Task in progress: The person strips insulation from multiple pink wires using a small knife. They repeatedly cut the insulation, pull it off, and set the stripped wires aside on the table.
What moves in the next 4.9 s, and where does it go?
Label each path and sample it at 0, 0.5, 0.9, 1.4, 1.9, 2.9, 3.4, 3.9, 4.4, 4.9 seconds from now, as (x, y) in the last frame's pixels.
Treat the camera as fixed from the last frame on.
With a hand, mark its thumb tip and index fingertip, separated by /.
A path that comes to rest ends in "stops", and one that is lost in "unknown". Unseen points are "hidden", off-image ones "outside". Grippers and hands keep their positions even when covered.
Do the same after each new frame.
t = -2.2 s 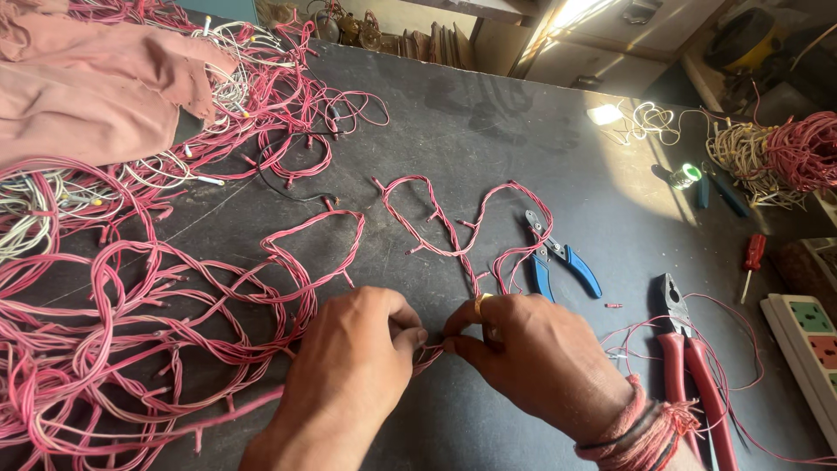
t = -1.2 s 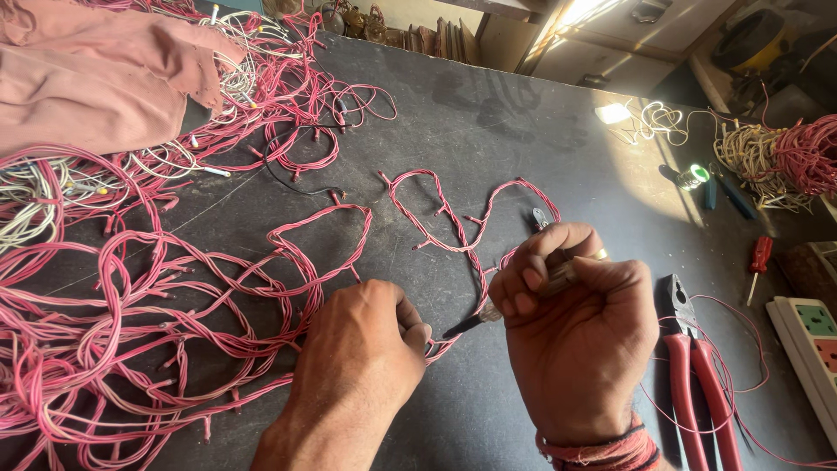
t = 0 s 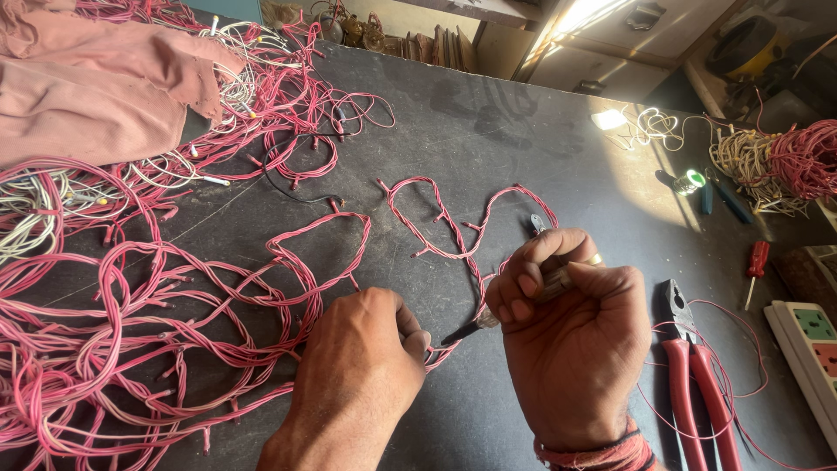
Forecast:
pink twisted wire string: (437, 356) (438, 359) (434, 359) (433, 358) (351, 374) (398, 374) (442, 340) (454, 399) (452, 378) (457, 383)
small black-tipped knife tool with clear handle: (518, 301) (522, 298) (590, 266) (494, 342) (494, 343) (530, 339) (554, 337) (535, 377) hidden hidden
left hand: (417, 348)/(407, 352) (420, 348)/(405, 351) (421, 343)/(404, 344) (420, 314)/(412, 311) (257, 373)/(255, 361) (355, 398)/(343, 389) (411, 358)/(380, 332) (429, 389)/(411, 346) (438, 398)/(422, 387) (426, 367)/(443, 331)
right hand: (589, 265)/(542, 263) (583, 264)/(547, 270) (630, 231)/(561, 238) (452, 362)/(447, 345) (455, 359)/(451, 345) (472, 358)/(462, 332) (479, 353)/(468, 341) (490, 404)/(483, 402) (477, 385)/(474, 371) (477, 371)/(467, 367)

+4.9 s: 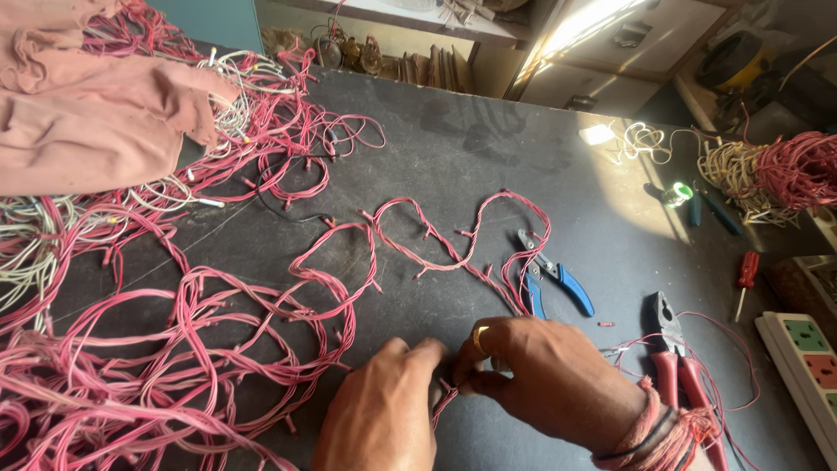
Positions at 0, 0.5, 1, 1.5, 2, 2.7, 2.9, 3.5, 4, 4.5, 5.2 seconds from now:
pink twisted wire string: (443, 398) (448, 391) (451, 385) stops
left hand: (413, 382)/(430, 346) (426, 382)/(432, 372) (437, 385)/(432, 370) (437, 386)/(429, 374) (434, 386)/(430, 376) (434, 387)/(429, 380) (435, 388)/(430, 379) (436, 385)/(431, 371) (434, 384)/(431, 373) (432, 389)/(431, 382) (432, 390)/(430, 383)
right hand: (463, 385)/(453, 381) (483, 335)/(470, 323) (584, 270)/(546, 278) (576, 277)/(538, 285) (573, 278)/(536, 288) (573, 276)/(536, 287) (574, 277)/(536, 285) (567, 272)/(528, 276) stops

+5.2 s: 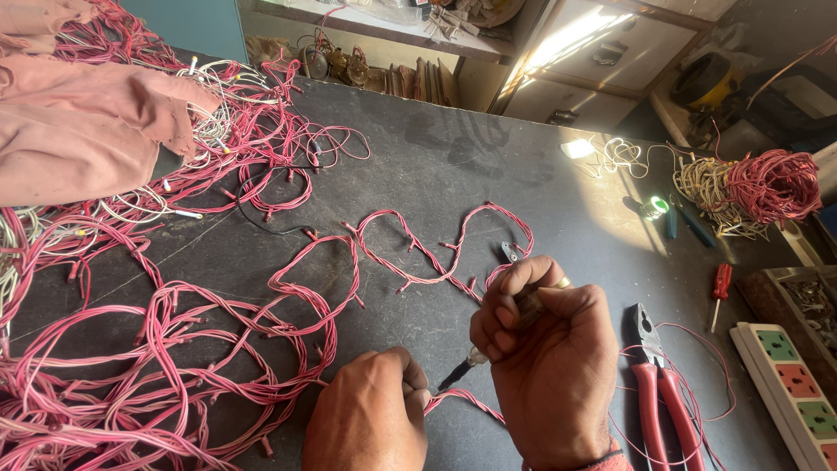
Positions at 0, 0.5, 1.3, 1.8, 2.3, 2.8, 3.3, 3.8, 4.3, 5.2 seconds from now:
right hand: (553, 289)/(515, 291) (553, 289)/(514, 292) (545, 290)/(507, 294) (540, 295)/(494, 304) (540, 292)/(500, 309) (539, 292)/(503, 310) (541, 294)/(504, 314) (536, 306)/(503, 330) (551, 300)/(517, 325) (548, 300)/(514, 328)

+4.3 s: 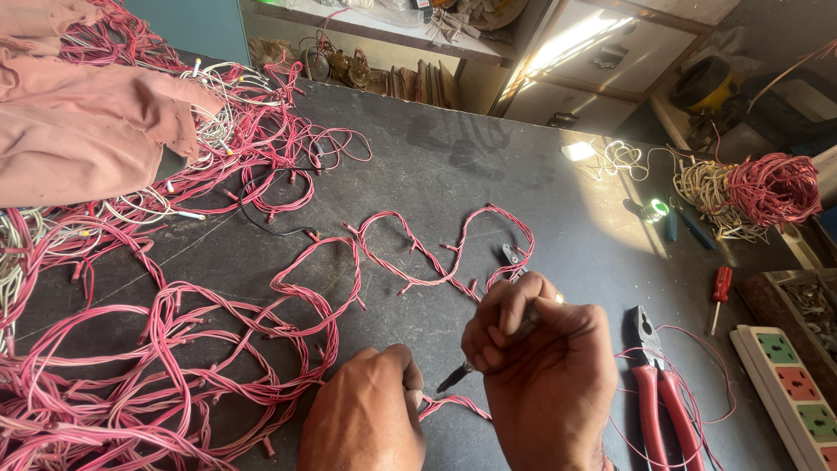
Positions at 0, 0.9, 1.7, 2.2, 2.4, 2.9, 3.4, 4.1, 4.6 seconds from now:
pink twisted wire string: (433, 407) hidden (431, 407) (433, 406) (430, 409) (449, 386) (469, 363) stops
small black-tipped knife tool with clear handle: (497, 344) (496, 346) (488, 346) (504, 340) (520, 331) (606, 310) (614, 307) (605, 310) (599, 311)
right hand: (552, 303)/(517, 328) (548, 303)/(514, 330) (538, 304)/(504, 326) (569, 292)/(533, 315) (590, 284)/(556, 309) (740, 263)/(696, 281) (755, 264)/(721, 280) (745, 265)/(718, 281) (741, 267)/(710, 282)

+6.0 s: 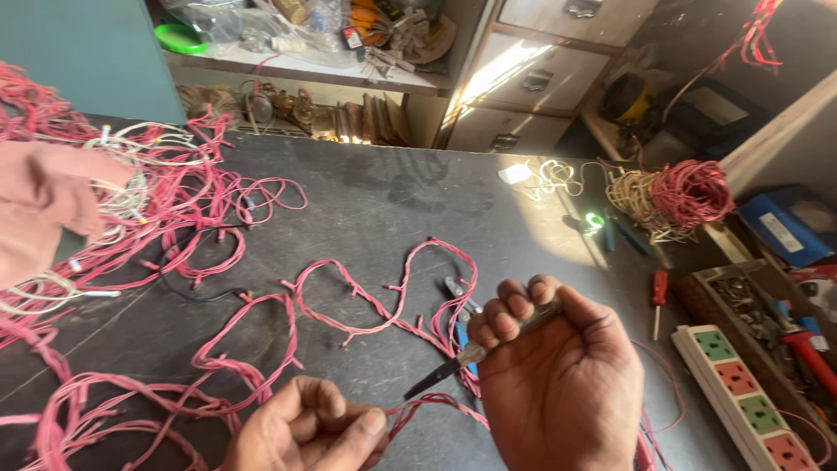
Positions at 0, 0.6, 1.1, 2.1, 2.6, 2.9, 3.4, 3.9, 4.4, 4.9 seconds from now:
pink twisted wire string: (403, 412) (397, 419) (403, 422) (347, 459) stops
small black-tipped knife tool with clear handle: (484, 347) (479, 353) (484, 355) (394, 407) (384, 412) stops
left hand: (372, 418)/(338, 407) (370, 423)/(337, 409) (375, 431)/(347, 408) (322, 464)/(306, 431) (312, 470)/(302, 440) outside/(305, 439) (316, 467)/(306, 436) stops
right hand: (570, 292)/(548, 303) (564, 297)/(543, 308) (555, 299)/(548, 310) (461, 352)/(431, 385) (447, 363)/(417, 396) (444, 363)/(413, 396) (442, 361)/(412, 394) (442, 363)/(412, 396) stops

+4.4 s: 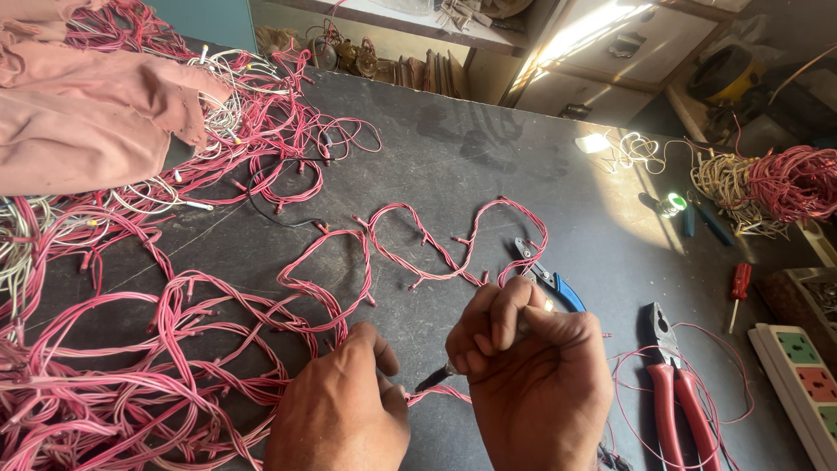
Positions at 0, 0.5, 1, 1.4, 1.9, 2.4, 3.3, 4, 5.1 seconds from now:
pink twisted wire string: (415, 396) (415, 398) (415, 398) (415, 399) (415, 397) (414, 398) (417, 394) (418, 390) (373, 399)
small black-tipped knife tool with clear handle: (479, 349) (479, 351) (479, 351) (479, 352) (478, 350) (476, 352) (474, 344) (605, 293) hidden
left hand: (390, 399)/(379, 368) (391, 397)/(379, 370) (391, 397)/(379, 370) (389, 396)/(379, 369) (386, 395)/(379, 367) (388, 394)/(380, 363) (389, 393)/(381, 363) (393, 397)/(377, 363) (317, 405)/(285, 363)
right hand: (543, 311)/(509, 336) (548, 316)/(514, 340) (547, 316)/(512, 342) (547, 316)/(510, 344) (547, 318)/(508, 343) (540, 320)/(504, 347) (533, 297)/(499, 323) (716, 238)/(677, 264) (612, 247)/(595, 291)

